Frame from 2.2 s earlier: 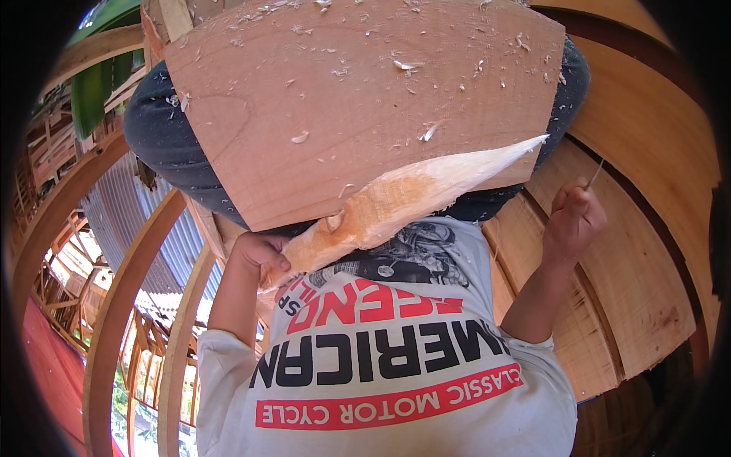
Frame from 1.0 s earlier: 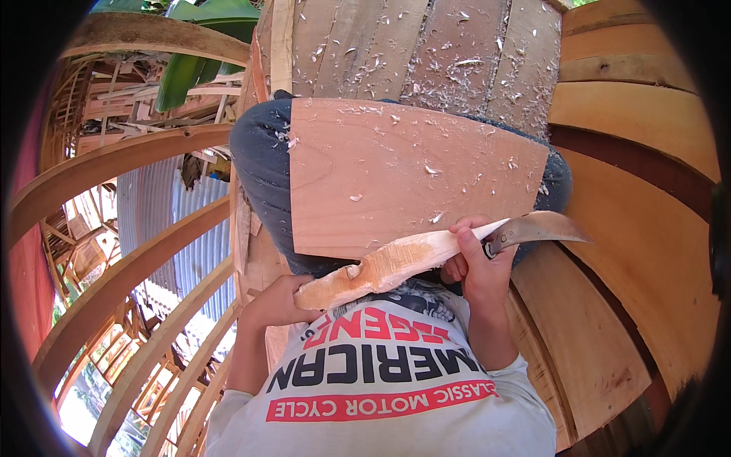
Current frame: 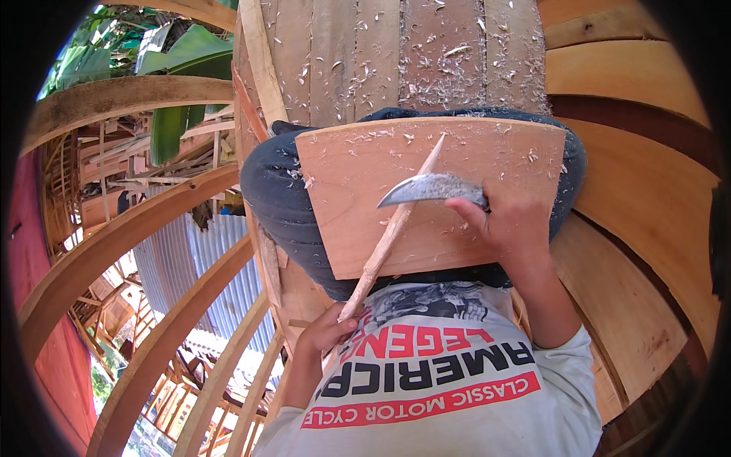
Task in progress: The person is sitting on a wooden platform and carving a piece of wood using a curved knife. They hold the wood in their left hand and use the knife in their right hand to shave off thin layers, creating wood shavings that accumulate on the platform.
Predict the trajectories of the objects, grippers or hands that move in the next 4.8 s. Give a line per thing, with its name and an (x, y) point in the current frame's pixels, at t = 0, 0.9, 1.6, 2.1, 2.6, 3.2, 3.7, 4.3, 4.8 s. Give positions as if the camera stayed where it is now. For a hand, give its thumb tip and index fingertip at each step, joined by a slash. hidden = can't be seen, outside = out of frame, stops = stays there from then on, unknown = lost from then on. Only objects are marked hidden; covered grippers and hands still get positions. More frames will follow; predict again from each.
pointed piece of wood: (386, 240) (388, 245) (396, 240) (389, 216) (494, 153) (520, 144) (517, 137) (482, 135) (446, 133)
curved knife: (457, 190) (464, 184) (536, 144) (479, 166) (557, 164) (565, 162) (564, 150) (567, 154) (562, 167)
left hand: (353, 321)/(362, 316) (348, 318)/(363, 314) (348, 316)/(363, 314) (362, 329)/(353, 307) (438, 270)/(396, 227) (495, 227)/(456, 192) (482, 221)/(449, 195) (468, 218)/(435, 188) (453, 223)/(402, 200)
right hand: (448, 204)/(486, 201) (454, 200)/(495, 196) (530, 157)/(550, 182) (479, 182)/(478, 188) (523, 167)/(519, 153) (529, 168)/(528, 158) (525, 164)/(528, 160) (529, 169)/(528, 180) (526, 178)/(533, 205)

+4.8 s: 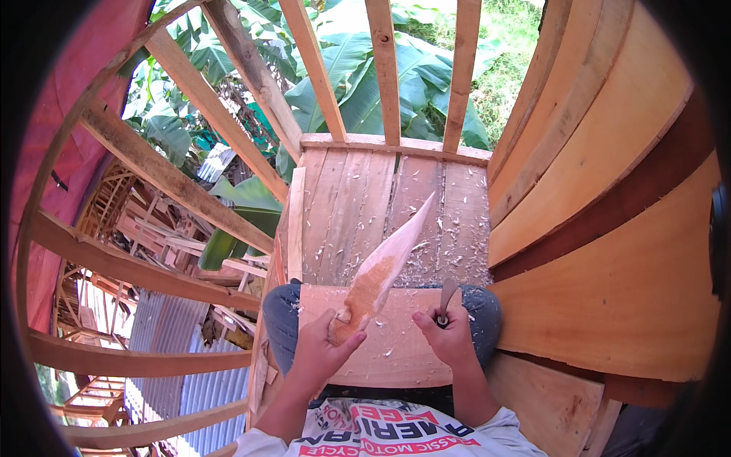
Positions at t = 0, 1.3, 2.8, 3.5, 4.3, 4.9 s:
curved knife: (443, 305) (458, 284) stops
left hand: (366, 334)/(344, 323) (355, 323)/(350, 319) stops
right hand: (415, 313)/(425, 331) (434, 303)/(428, 290) (441, 304)/(431, 292) (442, 300)/(428, 285) (440, 305)/(425, 288) (436, 305)/(422, 288)

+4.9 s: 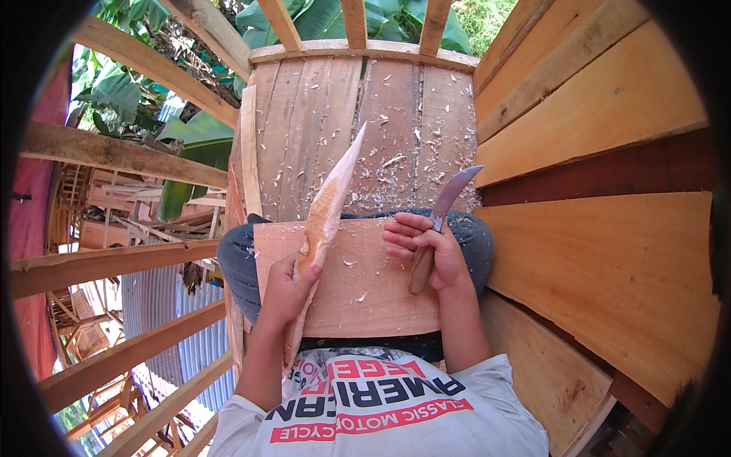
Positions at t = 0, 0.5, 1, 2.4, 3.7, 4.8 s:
pointed piece of wood: (320, 231) (320, 230) (320, 230) (335, 237) (320, 249) (333, 271)
curved knife: (439, 218) (438, 219) (437, 219) (391, 246) (370, 263) (409, 218)
left hand: (319, 266)/(315, 259) (321, 267)/(315, 259) (319, 267)/(315, 259) (328, 285)/(310, 265) (310, 314)/(294, 289) (318, 324)/(305, 303)
right hand: (417, 240)/(398, 217) (417, 234)/(397, 216) (425, 211)/(396, 214) (379, 256)/(393, 274) (348, 278)/(405, 271) (386, 237)/(424, 246)

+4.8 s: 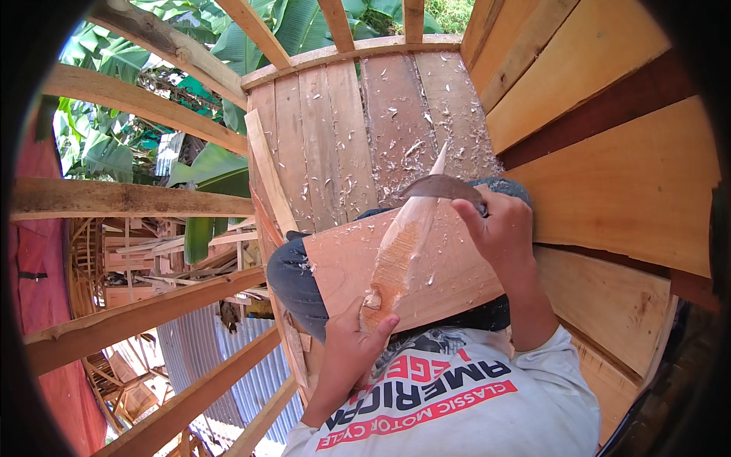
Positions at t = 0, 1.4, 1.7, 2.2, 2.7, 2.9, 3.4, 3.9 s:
pointed piece of wood: (396, 260) (379, 246) (399, 265) (396, 268) (409, 275) (403, 279) (416, 277) (408, 260)
curved knife: (459, 191) (433, 260) (473, 207) (448, 238) (495, 177) (457, 241) (539, 163) (516, 187)
left hand: (396, 315)/(375, 300) (390, 303)/(370, 290) (404, 317)/(380, 297) (397, 317)/(380, 299) (401, 327)/(383, 310) (400, 325)/(380, 309) (403, 327)/(381, 316) (399, 311)/(375, 303)
right hand: (446, 212)/(477, 214) (435, 256)/(468, 249) (463, 220)/(487, 225) (441, 242)/(468, 242) (479, 201)/(497, 214) (463, 230)/(487, 233) (515, 178)/(520, 204) (506, 193)/(521, 214)

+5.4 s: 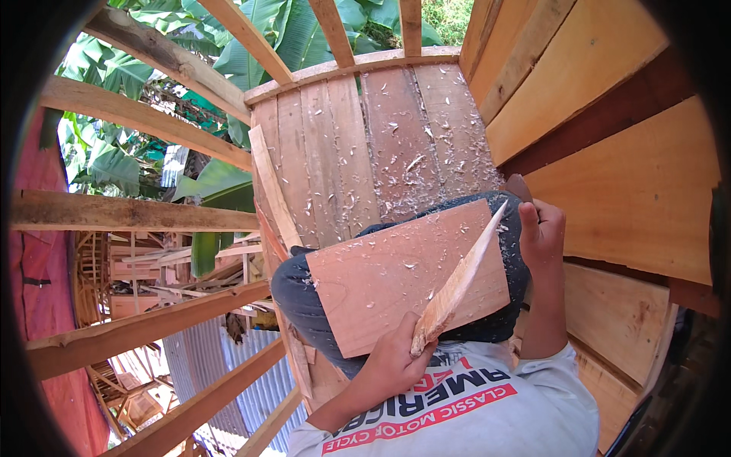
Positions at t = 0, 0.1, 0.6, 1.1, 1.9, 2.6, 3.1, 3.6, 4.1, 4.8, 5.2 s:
pointed piece of wood: (448, 297) (423, 288) (424, 289) (413, 291) (411, 287) (419, 298) (428, 292) (420, 298) (411, 290) (397, 301) (392, 303)
curved knife: (523, 194) (506, 224) (490, 236) (478, 246) (453, 267) (474, 246) (457, 290) (492, 250) (484, 222) (494, 213) (461, 261)
left hand: (430, 336)/(419, 329) (422, 329)/(409, 322) (413, 330)/(401, 319) (401, 330)/(388, 319) (397, 330)/(384, 314) (405, 340)/(393, 320) (407, 342)/(394, 324) (404, 340)/(391, 327) (402, 331)/(392, 320) (385, 339)/(373, 325) (375, 338)/(364, 323)
right hand: (507, 212)/(514, 225) (490, 238)/(503, 243) (478, 249)/(493, 251) (469, 253)/(490, 254) (447, 265)/(476, 262) (462, 262)/(493, 260) (454, 287)/(492, 277) (473, 261)/(500, 261) (468, 249)/(489, 253) (476, 232)/(498, 242) (453, 262)/(479, 262)

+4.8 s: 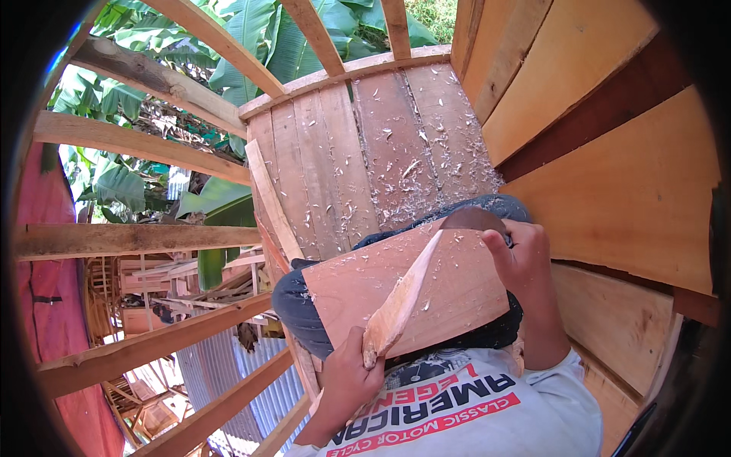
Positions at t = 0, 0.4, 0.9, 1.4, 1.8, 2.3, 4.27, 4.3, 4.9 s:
pointed piece of wood: (393, 313) (388, 315) (387, 318) (389, 314) (391, 331) (408, 325) (396, 325) (392, 336) (405, 325)
curved knife: (485, 222) (452, 272) (460, 239) (471, 251) (435, 292) (465, 259) (429, 287) (420, 304) (430, 293)
left hand: (382, 350)/(370, 337) (373, 349)/(361, 335) (376, 352)/(364, 338) (376, 352)/(364, 337) (391, 359)/(383, 349) (401, 369)/(397, 362) (403, 364)/(401, 357) (402, 364)/(400, 357) (407, 360)/(404, 354)
right hand: (466, 243)/(492, 250) (443, 276)/(473, 272) (446, 263)/(476, 265) (454, 270)/(481, 270) (437, 281)/(471, 277) (452, 276)/(486, 272) (414, 308)/(448, 289) (413, 305)/(447, 287) (433, 287)/(461, 278)

